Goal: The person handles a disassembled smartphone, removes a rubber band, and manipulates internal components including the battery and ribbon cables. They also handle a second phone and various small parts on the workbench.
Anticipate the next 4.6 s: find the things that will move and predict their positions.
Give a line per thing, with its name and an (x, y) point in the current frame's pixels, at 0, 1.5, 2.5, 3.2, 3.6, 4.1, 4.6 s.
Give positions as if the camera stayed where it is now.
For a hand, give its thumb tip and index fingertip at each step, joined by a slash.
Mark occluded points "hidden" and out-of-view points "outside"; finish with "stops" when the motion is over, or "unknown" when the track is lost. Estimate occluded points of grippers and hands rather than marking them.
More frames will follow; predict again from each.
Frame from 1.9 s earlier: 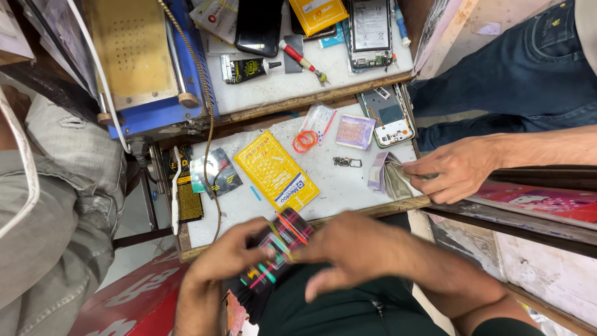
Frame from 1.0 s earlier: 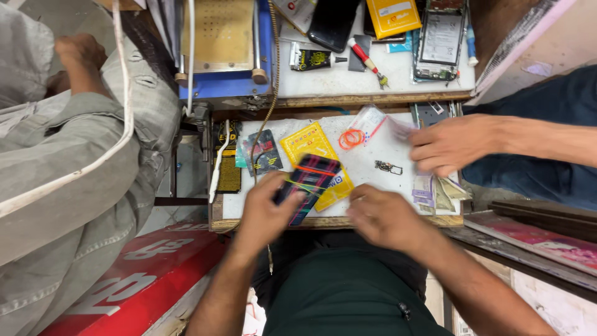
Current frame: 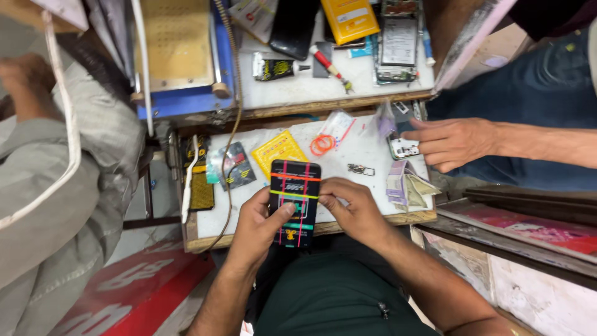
black phone wrapped in rubber bands: (294, 204) (309, 206) (289, 214) (282, 209) (285, 207) stops
folded wad of banknotes: (409, 185) (409, 185) (409, 186) (370, 121) (359, 126) (426, 132) (422, 137)
single purple banknote: (385, 119) (385, 119) (385, 119) (369, 111) hidden hidden hidden
yellow rubber band: (294, 195) (309, 192) (291, 196) (283, 191) (286, 188) stops
left hand: (294, 203)/(296, 187) (303, 201)/(285, 191) (288, 214)/(280, 182) (282, 210)/(274, 179) (281, 205)/(270, 175) (282, 208)/(273, 176) (287, 209)/(274, 173)
right hand: (320, 197)/(319, 191) (333, 198)/(333, 193) (412, 177)/(402, 159) (381, 122)/(384, 109) (365, 134)/(377, 121) (440, 136)/(450, 114) (416, 164)/(450, 113)

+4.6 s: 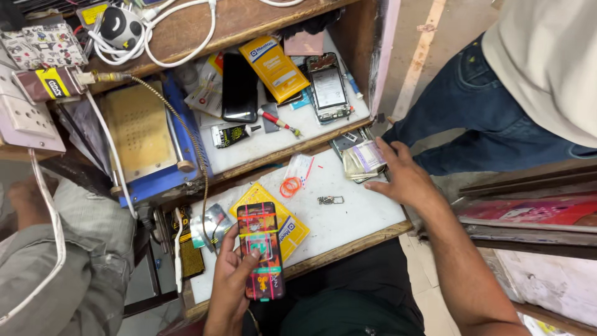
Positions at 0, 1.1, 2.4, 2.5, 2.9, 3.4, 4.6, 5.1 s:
black phone wrapped in rubber bands: (260, 251) (274, 237) (231, 232) (230, 233) (282, 236) (291, 264) hidden (269, 223)
yellow rubber band: (258, 233) (272, 225) (244, 240) (243, 241) (287, 252) (291, 284) hidden hidden
pink rubber band: hidden hidden (298, 176) (299, 173) hidden hidden hidden (299, 203)
left hand: (259, 253)/(244, 223) (271, 236)/(251, 227) (240, 232)/(224, 221) (234, 231)/(217, 217) (279, 227)/(281, 212) (287, 256)/(296, 236) (283, 225)/(292, 199) (267, 220)/(257, 197)
right hand: (366, 184)/(378, 135) (294, 227)/(295, 219) (305, 170)/(307, 166) (307, 172)/(308, 168) (297, 211)/(295, 204) (316, 222)/(306, 206) (315, 232)/(290, 216) (351, 165)/(343, 180)

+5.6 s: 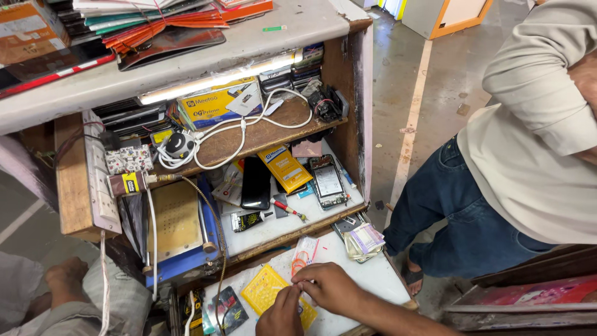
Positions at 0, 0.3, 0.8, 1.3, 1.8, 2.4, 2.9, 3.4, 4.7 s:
black phone wrapped in rubber bands: (290, 310) (295, 310) (317, 302) (310, 301) (295, 303) (257, 325) (258, 316) (264, 316) (293, 314)
pink rubber band: (314, 290) (316, 293) (320, 298) (324, 294) (288, 293) (247, 292) (246, 287) (254, 290) hidden
single orange rubber band: hidden hidden hidden hidden hidden hidden (311, 271) (307, 311) (322, 274)
left hand: (294, 302)/(297, 282) (301, 309)/(291, 292) (310, 312)/(302, 285) (313, 321)/(306, 284) (309, 311)/(293, 293) (254, 319)/(267, 306) (248, 321)/(277, 297) (258, 331)/(284, 301) outside/(307, 298)
right hand: (300, 283)/(295, 280) (305, 297)/(300, 291) (306, 257)/(312, 269) (307, 249)/(317, 273) (305, 292)/(293, 277) (311, 269)/(307, 263) (314, 269)/(314, 271) (306, 303)/(306, 303) (382, 237)/(347, 238)

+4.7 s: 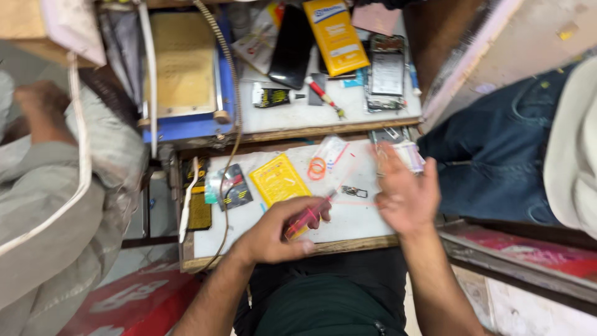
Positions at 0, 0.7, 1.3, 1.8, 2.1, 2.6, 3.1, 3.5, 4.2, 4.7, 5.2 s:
black phone wrapped in rubber bands: (307, 218) (327, 240) (314, 211) (312, 206) (320, 200) (327, 204) (331, 212) (332, 209) outside outside hidden
yellow rubber band: hidden hidden hidden (309, 225) (316, 220) (318, 224) (320, 227) (300, 208) outside hidden hidden
pink rubber band: hidden hidden hidden (318, 167) (330, 165) (344, 173) (359, 181) (370, 209) outside hidden hidden
single orange rubber band: (343, 182) (346, 197) (320, 204) (315, 187) (326, 187) (336, 193) (347, 200) (349, 209) outside hidden hidden
left hand: (311, 252)/(325, 206) (322, 260)/(333, 215) (328, 220)/(329, 187) (301, 191)/(339, 195) (328, 195)/(346, 191) (343, 215)/(339, 171) (333, 219)/(350, 193) (304, 194)/(315, 191) outside outside unknown
right hand: (432, 165)/(387, 152) (405, 178)/(380, 175) (331, 207)/(332, 202) (360, 190)/(345, 193) (357, 188)/(348, 186) (338, 197)/(338, 172) (354, 196)/(357, 164) (375, 191)/(357, 182) (369, 216)/(365, 208) (373, 215)/(368, 207) (376, 218)/(371, 211)

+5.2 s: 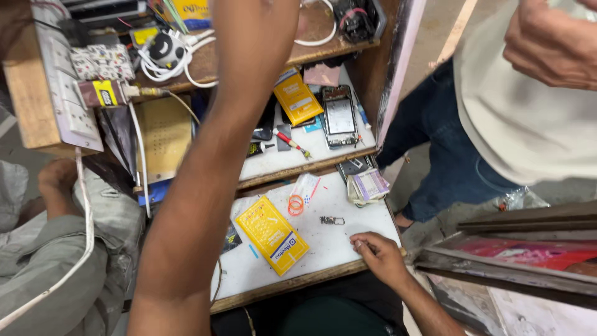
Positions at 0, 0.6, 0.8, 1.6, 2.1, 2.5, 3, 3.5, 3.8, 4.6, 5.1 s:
folded wad of banknotes: (368, 187) (359, 184) (359, 184) (383, 169) (361, 185) (363, 183) stops
bunch of orange rubber bands: (296, 204) (296, 204) (296, 204) (296, 204) (296, 204) (296, 204) (292, 204) (270, 128) (302, 100) hidden hidden
right hand: (357, 242)/(351, 236) (362, 194)/(373, 161) (362, 193)/(370, 162) (383, 174)/(393, 145) (362, 189)/(373, 163) (364, 186)/(376, 163) (378, 233)/(375, 224) stops

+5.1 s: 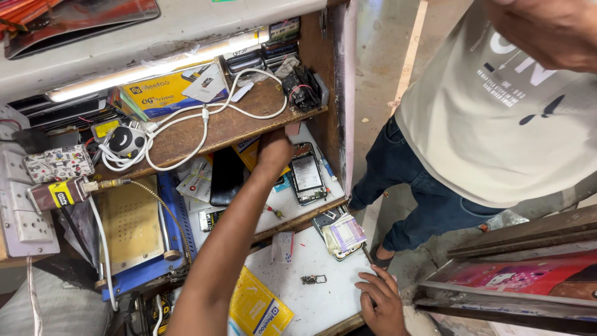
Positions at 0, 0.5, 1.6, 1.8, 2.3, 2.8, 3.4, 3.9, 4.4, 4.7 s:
red and white hand tool: (273, 210) (273, 210) (259, 205) (268, 204) (267, 207) (266, 203) (244, 208) stops
disassembled phone with exposed battery: (307, 173) (307, 173) (307, 173) (307, 173) (307, 173) (307, 173) (301, 171) (264, 287) (253, 299) (254, 294)
left hand: (293, 134)/(289, 120) (233, 325)/(228, 306) (230, 226)/(234, 206) (230, 226)/(231, 211) (221, 166)/(218, 160) (272, 214)/(263, 204) (250, 261)/(242, 248) outside/(227, 322) outside/(237, 312) (245, 323)/(240, 307)
right hand: (363, 289)/(356, 282) (368, 287)/(359, 279) (267, 217)/(265, 204) (273, 216)/(273, 203) (275, 224)/(273, 209) (279, 212)/(273, 199) (293, 190)/(297, 147) (272, 323)/(253, 272) (266, 332)/(234, 299) outside/(243, 300)

